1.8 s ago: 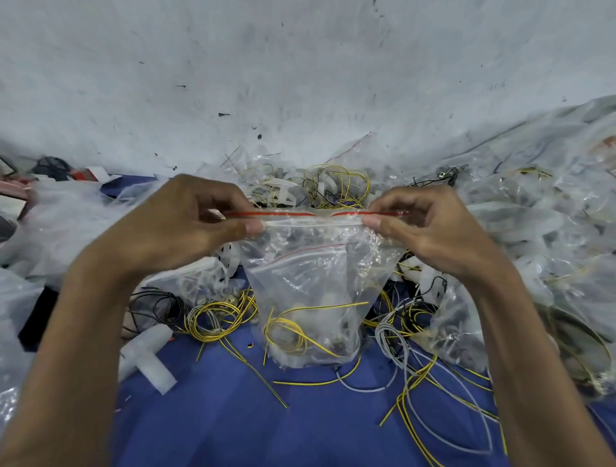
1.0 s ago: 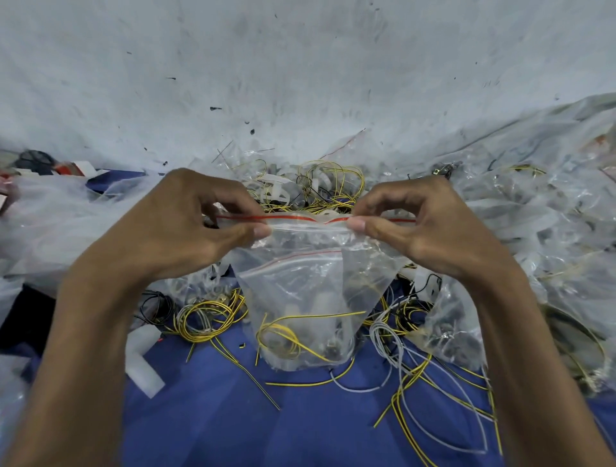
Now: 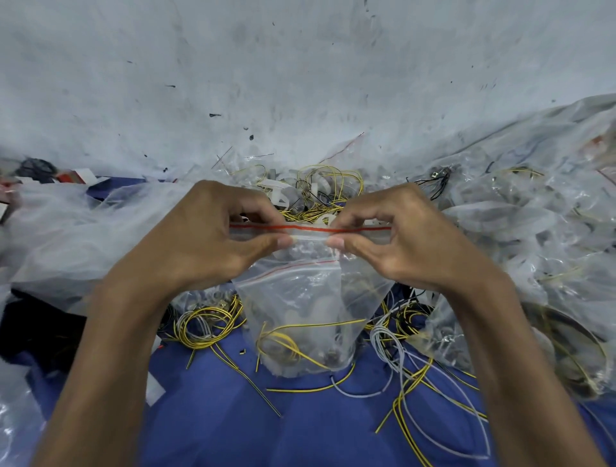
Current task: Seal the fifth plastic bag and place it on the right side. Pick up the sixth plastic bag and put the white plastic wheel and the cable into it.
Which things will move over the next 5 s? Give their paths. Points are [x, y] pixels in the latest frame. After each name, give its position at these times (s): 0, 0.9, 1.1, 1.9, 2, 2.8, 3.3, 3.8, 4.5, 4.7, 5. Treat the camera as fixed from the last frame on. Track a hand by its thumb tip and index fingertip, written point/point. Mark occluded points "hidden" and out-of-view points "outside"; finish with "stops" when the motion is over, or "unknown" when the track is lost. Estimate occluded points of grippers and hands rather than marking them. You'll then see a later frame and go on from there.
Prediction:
clear zip bag filled with yellow cable and parts: [308, 302] [309, 306] [306, 304] [304, 298] [302, 298] [284, 274] [260, 287] [377, 181] [467, 185] [458, 185] [527, 180]
left hand: [294, 239]/[289, 241] [317, 244]/[311, 238] [306, 244]/[293, 238] [265, 232]/[268, 230] [261, 230]/[264, 228] [216, 197]/[223, 194] [221, 197]/[216, 201] [246, 192]/[244, 187] [222, 207]/[209, 200] [186, 239]/[143, 237] [157, 248]/[133, 254]
right hand: [324, 241]/[331, 246] [311, 237]/[314, 240] [302, 237]/[309, 241] [318, 226]/[318, 229] [326, 222]/[324, 228] [294, 217]/[329, 151] [223, 341]/[230, 252] [386, 177]/[386, 151] [445, 191]/[465, 185] [435, 191]/[449, 179] [538, 174]/[569, 162]

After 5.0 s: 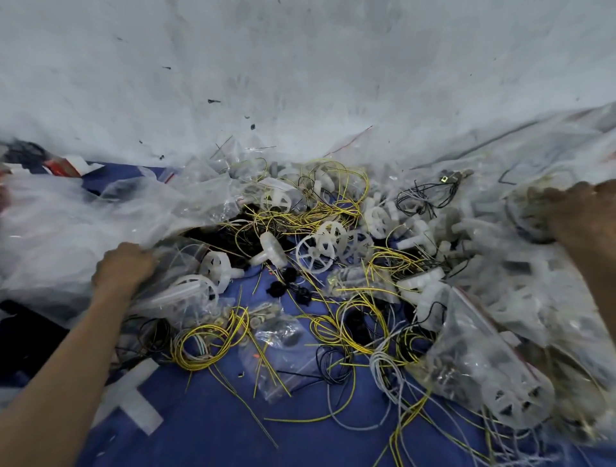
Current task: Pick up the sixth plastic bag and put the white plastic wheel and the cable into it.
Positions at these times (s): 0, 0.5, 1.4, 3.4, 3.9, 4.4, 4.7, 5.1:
clear zip bag with red seal line: [144, 226] [188, 207] [242, 455] outside outside outside outside outside
large white plastic wheel with axle: [125, 393] [125, 393] [125, 393] [198, 338] [301, 413] [298, 444] outside outside
left hand: [154, 257]/[130, 262] [192, 224]/[193, 227] outside/[206, 462] [309, 400]/[300, 403] [284, 397]/[282, 407] [286, 398]/[297, 386] [303, 393]/[316, 389] [347, 398]/[350, 391]
right hand: [557, 199]/[591, 187] [404, 194]/[380, 217] [304, 368]/[299, 366] [222, 314]/[227, 310] [313, 392]/[301, 396] [326, 411]/[315, 409] [351, 416]/[351, 435] [323, 428]/[334, 445]

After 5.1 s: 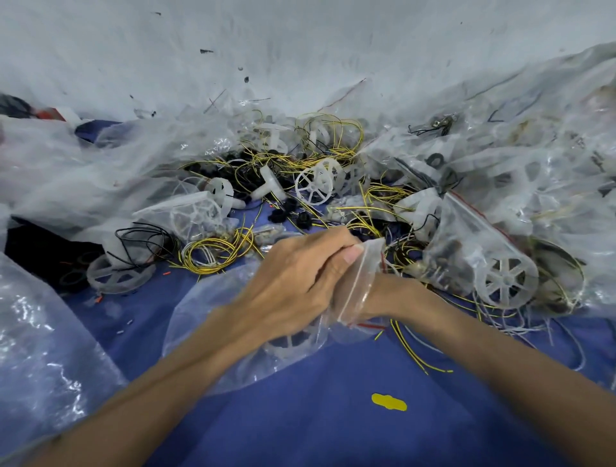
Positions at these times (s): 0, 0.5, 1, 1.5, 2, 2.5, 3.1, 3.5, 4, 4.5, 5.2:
clear zip bag with red seal line: [269, 323] [269, 323] [251, 331] [232, 316] [233, 317] [249, 247] [294, 205] [304, 110] [287, 208] [241, 213] [248, 222]
large white plastic wheel with axle: [294, 337] [240, 342] [199, 347] [174, 333] [174, 329] [209, 298] [295, 200] [291, 202] [285, 204] [268, 193] [256, 202]
left hand: [354, 241]/[355, 249] [369, 244]/[362, 253] [351, 264]/[341, 276] [298, 243]/[276, 268] [290, 253]/[302, 238] [274, 167]/[290, 141] [254, 197]/[285, 176] [254, 103]/[294, 47] [240, 191]/[279, 165] [190, 250]/[180, 184] [195, 246]/[193, 190]

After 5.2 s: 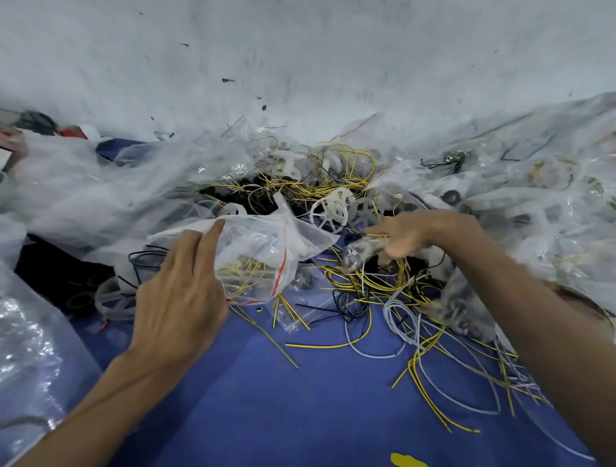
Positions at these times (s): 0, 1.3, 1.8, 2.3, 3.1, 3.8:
clear zip bag with red seal line: [265, 252] [289, 276] [280, 262] [294, 270] [294, 266] [268, 275]
large white plastic wheel with axle: [279, 236] [287, 251] [281, 240] [291, 240] [299, 245] [229, 268]
white spoked plastic wheel: [328, 215] [353, 200] [301, 290] [288, 292] [293, 283] [236, 260]
left hand: [209, 276]/[213, 218] [271, 318]/[278, 244] [285, 315]/[268, 247] [268, 314]/[280, 246] [269, 311]/[284, 255] [293, 320]/[318, 261]
right hand: [378, 259]/[358, 230] [359, 162]/[344, 157] [288, 252]/[259, 276] [266, 266]/[266, 258] [278, 268]/[288, 275] [264, 289]/[255, 299]

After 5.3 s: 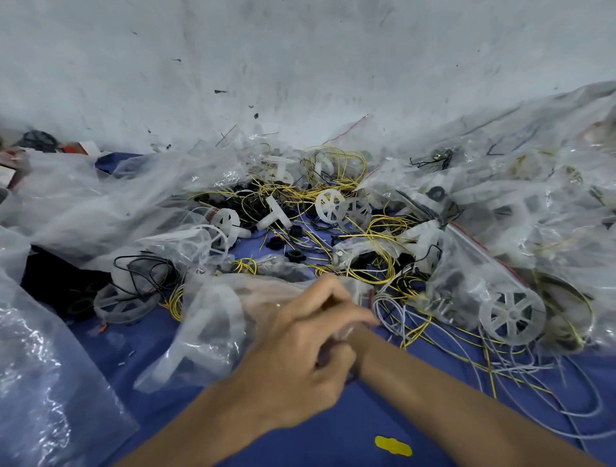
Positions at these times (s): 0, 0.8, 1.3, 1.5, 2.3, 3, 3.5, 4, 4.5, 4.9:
clear zip bag with red seal line: [241, 323] [224, 316] [239, 313] [240, 312] [235, 305] [287, 182] [273, 182] [299, 238] [300, 241] [299, 210]
large white plastic wheel with axle: [193, 342] [186, 334] [188, 333] [187, 333] [180, 339] [288, 248] [251, 233] [265, 237] [281, 242] [273, 235]
white spoked plastic wheel: [217, 323] [216, 311] [215, 313] [212, 312] [249, 266] [283, 222] [253, 221] [273, 229] [294, 237] [285, 225]
small black plastic knob: [295, 256] [293, 247] [331, 223] [320, 233] [301, 268] [330, 110] [324, 137] [326, 242] [300, 250] hidden
left hand: [341, 328]/[374, 319] [280, 316]/[296, 307] [285, 325]/[292, 282] [286, 325]/[283, 258] [256, 306]/[238, 228] [244, 99]/[249, 63] [275, 89]/[306, 100] [268, 234]/[289, 227] [259, 261]/[290, 220] [263, 203]/[288, 165]
right hand: [357, 303]/[335, 330] [280, 260]/[283, 251] [322, 212]/[319, 217] [311, 217]/[305, 229] [299, 262]/[283, 264] [316, 109]/[323, 111] [308, 133]/[328, 145] [308, 247]/[328, 235] [321, 220]/[317, 205] [367, 188]/[357, 179]

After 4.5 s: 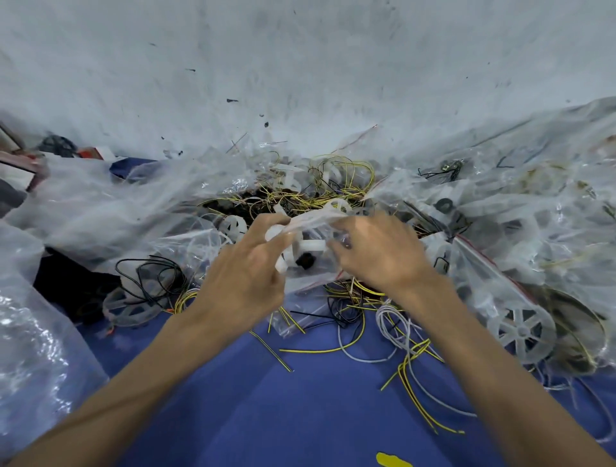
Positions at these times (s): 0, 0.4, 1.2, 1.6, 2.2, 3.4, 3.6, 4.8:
clear zip bag with red seal line: [306, 250] [306, 220] [308, 226] [306, 225] [310, 238] [305, 240] [306, 237] [240, 287]
large white plastic wheel with axle: [287, 250] [279, 244] [281, 253] [279, 253] [286, 249] [281, 259] [281, 261] [228, 344]
white spoked plastic wheel: [300, 246] [291, 234] [300, 244] [298, 244] [300, 248] hidden hidden [235, 313]
coiled white cable: [394, 324] [394, 324] [394, 328] [363, 256] [401, 207] [324, 213] [338, 221] [247, 291]
left hand: [265, 269]/[297, 229] [270, 212]/[296, 175] [278, 233]/[299, 195] [278, 232]/[298, 197] [278, 254]/[309, 223] [296, 205]/[338, 172] [345, 232]/[336, 216] [294, 160]/[263, 165]
right hand: [327, 230]/[324, 215] [373, 200]/[364, 190] [386, 327]/[372, 309] [366, 255]/[373, 262] [397, 179]/[407, 195] [306, 213]/[318, 231] [319, 231]/[318, 241] [371, 242]/[370, 243]

